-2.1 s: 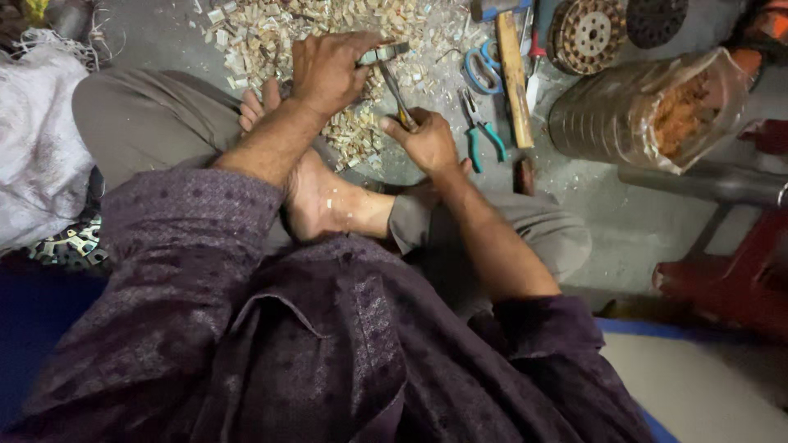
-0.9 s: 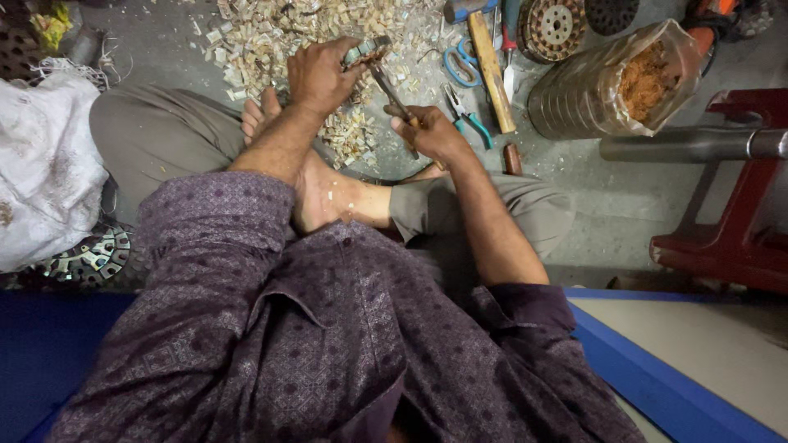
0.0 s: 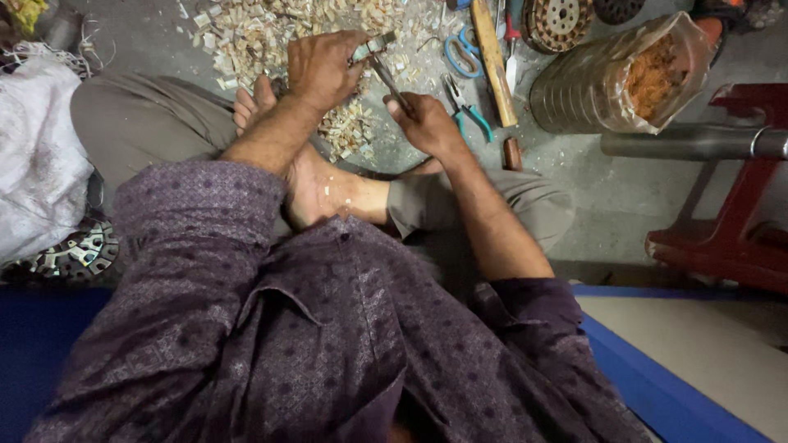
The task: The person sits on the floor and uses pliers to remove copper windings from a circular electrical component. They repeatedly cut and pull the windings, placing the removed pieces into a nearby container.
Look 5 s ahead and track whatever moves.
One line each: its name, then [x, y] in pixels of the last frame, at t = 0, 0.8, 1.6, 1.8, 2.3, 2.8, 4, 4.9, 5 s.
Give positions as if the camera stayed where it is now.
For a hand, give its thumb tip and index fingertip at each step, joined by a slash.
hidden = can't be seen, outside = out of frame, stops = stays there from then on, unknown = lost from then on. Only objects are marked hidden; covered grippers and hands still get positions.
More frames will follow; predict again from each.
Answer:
right hand: [389, 110]/[395, 110] [389, 112]/[390, 102] [378, 109]/[404, 96] [377, 111]/[402, 110] [374, 104]/[403, 108] [375, 105]/[403, 102] [388, 111]/[384, 101] [372, 111]/[394, 116] [374, 110]/[394, 113]

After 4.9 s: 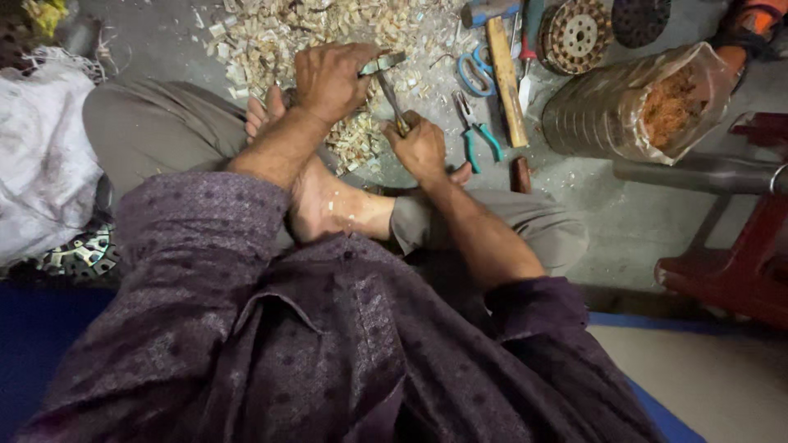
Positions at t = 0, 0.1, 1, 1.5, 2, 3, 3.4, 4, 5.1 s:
round stator with copper windings: [379, 64] [379, 60] [372, 45] [372, 52] [372, 51] [373, 53] [374, 55] [379, 58] [372, 58]
left hand: [366, 77]/[373, 49] [368, 76]/[374, 49] [370, 65]/[366, 34] [367, 69]/[367, 41] stops
right hand: [379, 123]/[401, 129] [381, 123]/[401, 126] [392, 122]/[401, 136] [392, 124]/[389, 110] [387, 111]/[402, 101] [391, 114]/[410, 127] [390, 129]/[388, 114] [390, 117]/[400, 111] [388, 114]/[411, 115]

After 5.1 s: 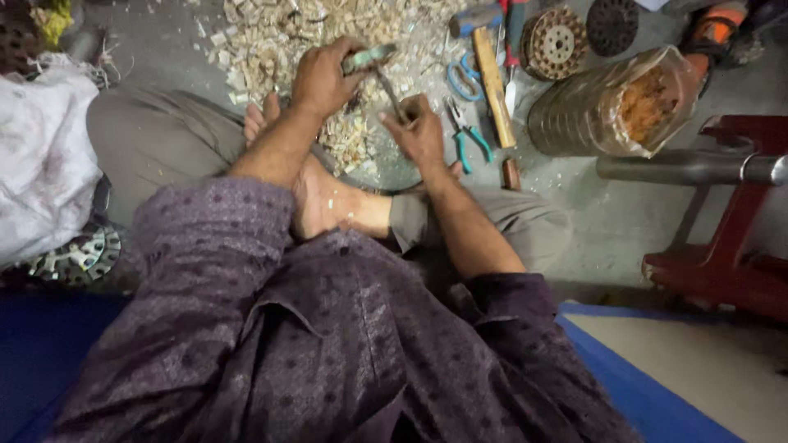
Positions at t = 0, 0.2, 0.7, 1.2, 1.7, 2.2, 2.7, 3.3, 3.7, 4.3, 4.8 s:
right hand: [383, 113]/[406, 113] [389, 119]/[408, 127] [393, 130]/[388, 111] [392, 125]/[389, 111] [376, 126]/[395, 122] [378, 120]/[398, 120] [377, 109]/[401, 105] [384, 116]/[397, 114] [382, 127]/[383, 113] [382, 122]/[384, 109] [368, 124]/[387, 116]

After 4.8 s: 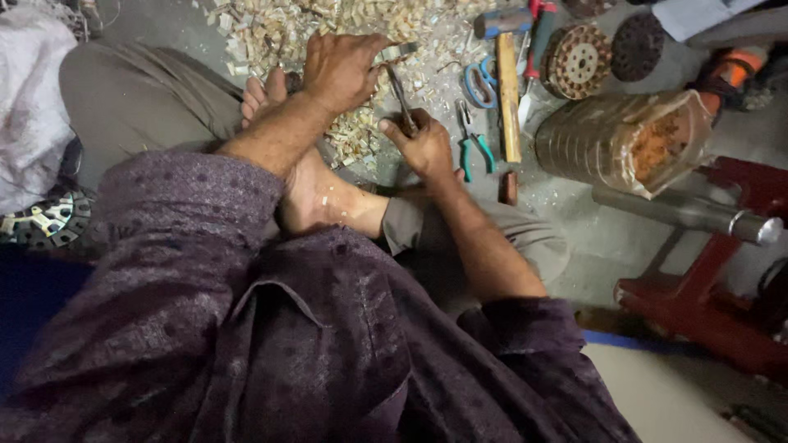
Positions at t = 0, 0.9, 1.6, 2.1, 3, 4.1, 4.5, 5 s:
round stator with copper windings: [393, 54] [387, 50] [389, 60] [393, 54] [394, 48] [382, 51] [387, 68] [389, 75]
yellow-handled pliers: [404, 107] [409, 111] [405, 111] [402, 107] [414, 122] [425, 164] stops
long red-handled screwdriver: [526, 39] [526, 39] [526, 39] [526, 39] hidden hidden [528, 35] [492, 39]
left hand: [375, 73]/[385, 41] [379, 66]/[387, 34] [379, 69]/[390, 47] [378, 65]/[392, 43] [389, 64]/[390, 28] [384, 5]/[383, 16] [395, 30]/[385, 36] [397, 41]/[390, 46]
right hand: [382, 127]/[401, 120] [402, 129]/[399, 124] [400, 121]/[400, 115] [383, 127]/[398, 126] [413, 132]/[426, 138] outside [626, 36]/[685, 28] [584, 24]/[653, 7]

